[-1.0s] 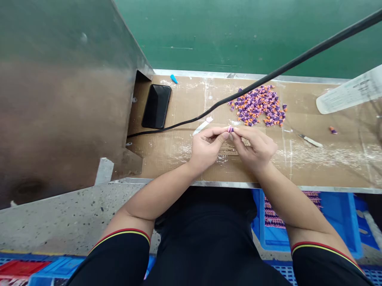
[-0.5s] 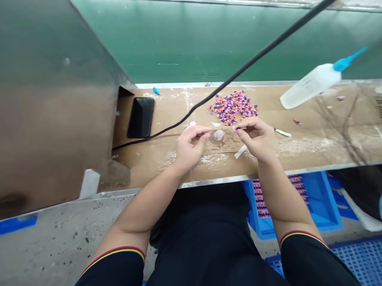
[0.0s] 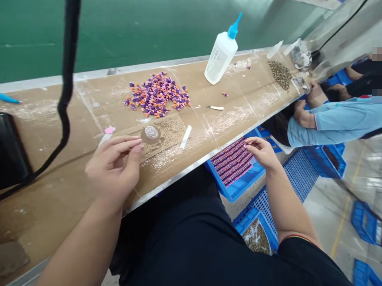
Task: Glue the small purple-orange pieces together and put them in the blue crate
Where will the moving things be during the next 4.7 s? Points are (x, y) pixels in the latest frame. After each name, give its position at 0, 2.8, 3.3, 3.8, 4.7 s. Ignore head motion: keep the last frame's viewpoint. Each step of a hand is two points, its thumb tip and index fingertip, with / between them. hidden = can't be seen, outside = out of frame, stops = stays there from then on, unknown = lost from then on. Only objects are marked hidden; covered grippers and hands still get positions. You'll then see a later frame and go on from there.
small purple-orange piece: hidden (154, 119) (150, 122) (156, 129) (149, 133)
right hand: (243, 147)/(243, 143) (160, 120)/(157, 122) (151, 125)/(150, 127) (158, 129)/(156, 133) (153, 131)/(151, 136)

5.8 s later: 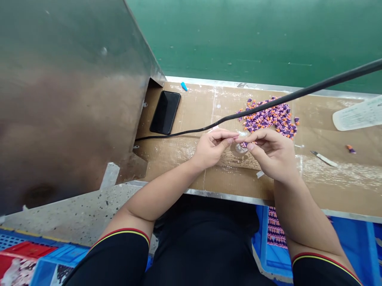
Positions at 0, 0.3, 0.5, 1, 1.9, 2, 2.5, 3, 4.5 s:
small purple-orange piece: (245, 145) (245, 145) (247, 144) (242, 140) (236, 137) (236, 137) (235, 138) (236, 137) (292, 177)
small pink piece: (235, 138) (237, 139) (237, 138) (233, 134) (231, 135) (231, 135) (232, 138) (234, 137) (288, 176)
left hand: (238, 139)/(240, 138) (240, 140)/(239, 138) (239, 140)/(241, 138) (236, 134)/(233, 137) (232, 135)/(233, 136) (232, 136)/(233, 136) (232, 139)/(233, 136) (236, 141)/(238, 136) (242, 149)/(239, 137)
right hand: (244, 144)/(245, 144) (245, 144)/(245, 144) (248, 142)/(246, 143) (245, 141)/(239, 140) (238, 141)/(235, 140) (238, 141)/(234, 139) (236, 142)/(236, 141) (235, 143)/(236, 143) (295, 179)/(295, 168)

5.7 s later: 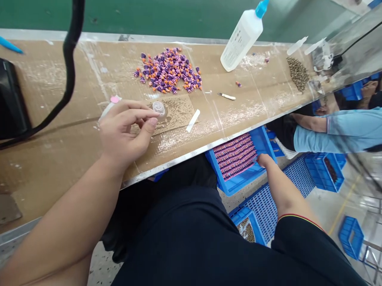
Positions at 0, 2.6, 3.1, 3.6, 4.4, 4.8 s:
small purple-orange piece: hidden hidden (162, 88) (158, 107) (159, 89) (158, 96)
small pink piece: hidden hidden hidden (38, 235) (145, 105) (142, 104)
right hand: (254, 162)/(257, 162) (173, 94)/(173, 96) (169, 85)/(159, 86) (160, 103)/(156, 109) (163, 90)/(157, 89) (162, 96)/(157, 96)

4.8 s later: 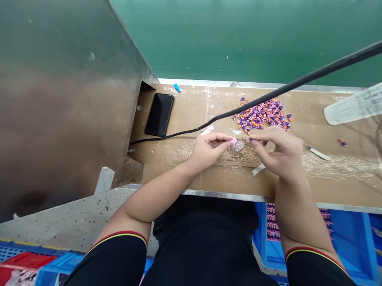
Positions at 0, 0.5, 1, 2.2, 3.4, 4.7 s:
small purple-orange piece: (249, 140) (241, 143) (242, 143) (235, 141) (269, 159) hidden
small pink piece: (233, 141) (233, 141) (229, 140) (232, 141) (267, 160) hidden
left hand: (239, 144)/(235, 141) (232, 142)/(236, 142) (232, 142)/(230, 141) (235, 142)/(235, 140) (229, 136)/(235, 136) (240, 151)/(234, 143)
right hand: (252, 140)/(249, 140) (242, 144)/(244, 143) (244, 144)/(243, 142) (235, 143)/(235, 144) (274, 155)/(269, 159) (338, 243)/(334, 243)

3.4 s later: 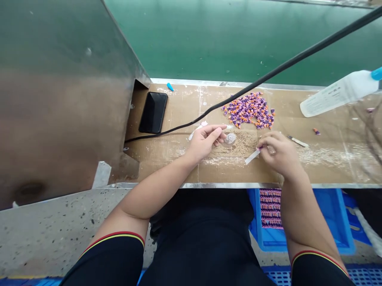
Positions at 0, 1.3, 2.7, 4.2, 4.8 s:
left hand: (222, 128)/(227, 129) (233, 139)/(227, 134) (233, 144)/(223, 139) unknown
right hand: (262, 145)/(259, 149) (321, 222)/(319, 223) (311, 218)/(317, 221) (265, 108)/(259, 112) (236, 134)/(230, 136)

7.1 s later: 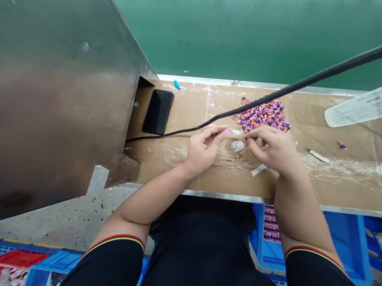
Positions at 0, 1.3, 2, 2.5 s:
small purple-orange piece: (246, 139) (238, 140) (233, 139) (233, 139)
left hand: (228, 135)/(229, 132) (232, 136)/(231, 136) (235, 139)/(233, 139) (235, 141)/(235, 139)
right hand: (248, 139)/(244, 141) (240, 141)/(236, 140) (235, 140)/(232, 142) (235, 140)/(232, 143)

